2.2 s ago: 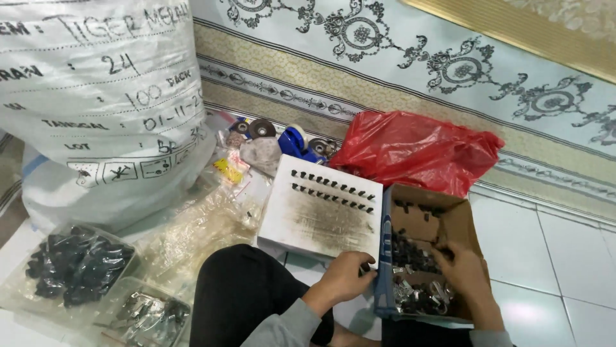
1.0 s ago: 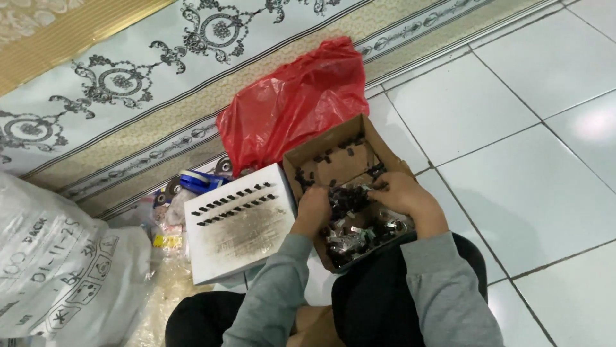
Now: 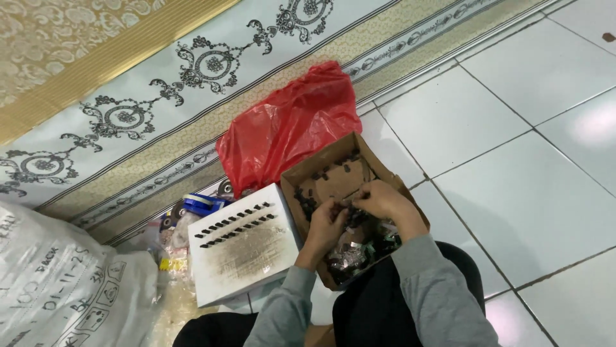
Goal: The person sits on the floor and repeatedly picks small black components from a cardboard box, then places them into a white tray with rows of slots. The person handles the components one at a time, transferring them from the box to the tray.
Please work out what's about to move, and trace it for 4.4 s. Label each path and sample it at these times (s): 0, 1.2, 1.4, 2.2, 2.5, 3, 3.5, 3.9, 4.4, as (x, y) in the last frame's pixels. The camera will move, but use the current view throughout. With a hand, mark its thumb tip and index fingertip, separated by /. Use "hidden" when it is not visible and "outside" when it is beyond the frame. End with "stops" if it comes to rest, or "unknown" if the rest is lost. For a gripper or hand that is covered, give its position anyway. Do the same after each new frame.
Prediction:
small black component: (344, 203) (324, 209) (319, 219) (312, 227) (299, 236) (273, 234) (275, 231) stops
left hand: (347, 210)/(348, 206) (322, 213)/(322, 207) (317, 222)/(318, 217) (307, 233)/(306, 226) (292, 241)/(293, 234) (257, 259)/(257, 247) (265, 257)/(265, 243) stops
right hand: (351, 203)/(358, 198) (354, 188)/(356, 187) (331, 208)/(332, 207) (309, 226)/(311, 229) (293, 239)/(296, 240) (266, 236)/(267, 234) stops

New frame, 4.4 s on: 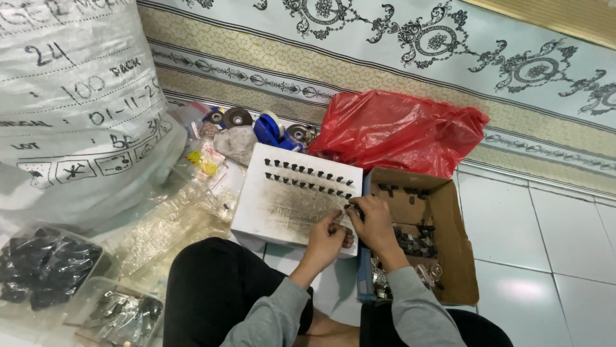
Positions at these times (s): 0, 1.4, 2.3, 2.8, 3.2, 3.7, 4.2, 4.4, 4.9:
small black component: hidden hidden hidden hidden (374, 252) (365, 254) (363, 257) (361, 264) (362, 257)
left hand: (343, 229)/(340, 214) (391, 231)/(390, 235) (433, 235)/(424, 236) (392, 272)/(394, 272) (375, 255)/(375, 248) (360, 252)/(363, 247) (358, 256)/(361, 252) stops
right hand: (348, 211)/(349, 204) (431, 260)/(429, 256) (453, 246)/(448, 242) (419, 280)/(418, 279) (419, 262)/(415, 259) (373, 255)/(371, 258) (367, 261)/(365, 266) (364, 266)/(362, 271) (366, 264)/(363, 264)

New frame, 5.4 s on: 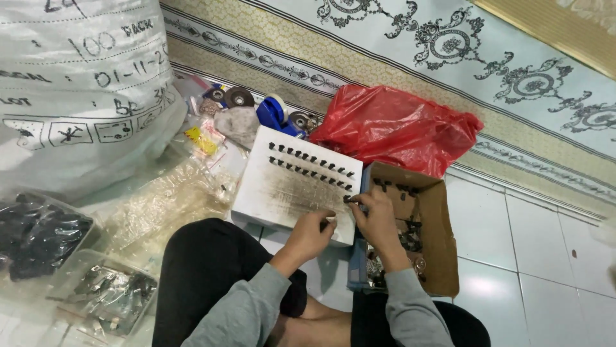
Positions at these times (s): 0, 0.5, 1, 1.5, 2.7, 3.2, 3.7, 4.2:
small black component: (348, 201) (339, 194) (342, 193) (332, 194) stops
left hand: (334, 221)/(333, 212) (337, 225)/(339, 217) (340, 225)/(340, 218) (345, 225)/(345, 216) (386, 223)/(383, 228) (401, 226)/(394, 224) (426, 224)/(420, 226) (428, 219)/(421, 219)
right hand: (351, 204)/(353, 202) (342, 196)/(345, 194) (344, 200)/(346, 193) (375, 196)/(379, 190) (439, 251)/(429, 245) (422, 242)/(414, 242) (449, 234)/(441, 231) (449, 229)/(442, 226)

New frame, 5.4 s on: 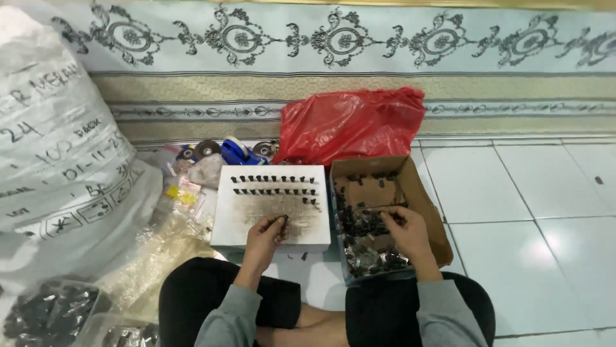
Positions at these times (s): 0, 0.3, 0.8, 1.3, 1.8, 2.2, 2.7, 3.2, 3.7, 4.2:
small black component: (285, 218) (289, 218) (284, 216) (286, 225) (290, 230) (290, 229) (288, 229) (287, 211) (291, 209) (295, 211)
left hand: (283, 221)/(285, 218) (284, 218)/(287, 214) (277, 217)/(282, 212) (278, 226)/(282, 221) (285, 231)/(288, 229) stops
right hand: (382, 212)/(381, 212) (329, 221)/(329, 219) (285, 216)/(285, 215) (287, 226)/(288, 227) (290, 233)/(289, 231) (290, 232)/(290, 231) (287, 233)/(287, 235) (290, 209)/(289, 207) (294, 210)/(294, 208) (304, 209)/(303, 203)

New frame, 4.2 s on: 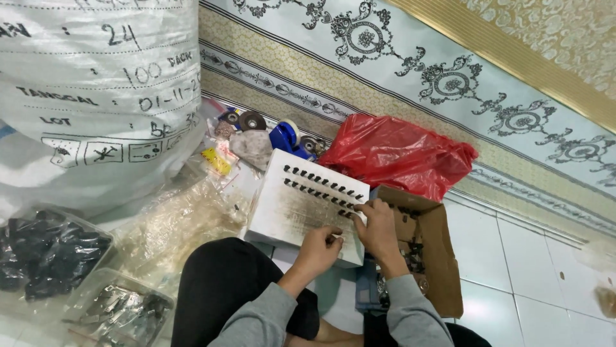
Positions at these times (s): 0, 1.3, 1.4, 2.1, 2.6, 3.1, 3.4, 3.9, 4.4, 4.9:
left hand: (341, 237)/(340, 232) (393, 262)/(395, 257) (381, 258)/(382, 255) (390, 256)/(389, 249) (392, 257)/(390, 249) (432, 260)/(422, 251) (426, 258)/(419, 250) (434, 258)/(431, 254) (418, 250)/(414, 247) (339, 247)/(337, 237)
right hand: (354, 217)/(355, 211) (421, 261)/(414, 256) (428, 261)/(421, 255) (444, 260)/(434, 255) (447, 262)/(439, 254) (442, 264)/(434, 254) (443, 263)/(436, 254) (437, 259)/(428, 255) (437, 257)/(432, 257) (412, 258)/(405, 256)

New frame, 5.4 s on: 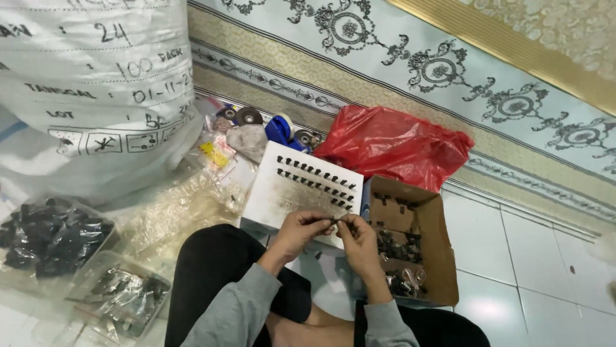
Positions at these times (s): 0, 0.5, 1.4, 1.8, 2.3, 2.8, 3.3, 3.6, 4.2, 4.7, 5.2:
small black component: (335, 221) (331, 229) (330, 204) stops
left hand: (332, 223)/(333, 217) (328, 230)/(331, 224) (315, 211)/(316, 207) (314, 211)/(317, 207) (318, 212)/(320, 208) (341, 227)/(342, 221) (398, 258)/(399, 252) (373, 246)/(374, 246) (383, 244)/(379, 240) (381, 237)/(376, 242) (391, 212)/(386, 208)
right hand: (339, 222)/(336, 222) (334, 232)/(330, 232) (334, 204)/(333, 201) (331, 205)/(333, 204) (364, 208)/(368, 201) (420, 276)/(423, 273) (417, 257)/(414, 253) (431, 259)/(424, 257) (435, 253)/(433, 261) (433, 251)/(427, 255) (445, 249)/(438, 243)

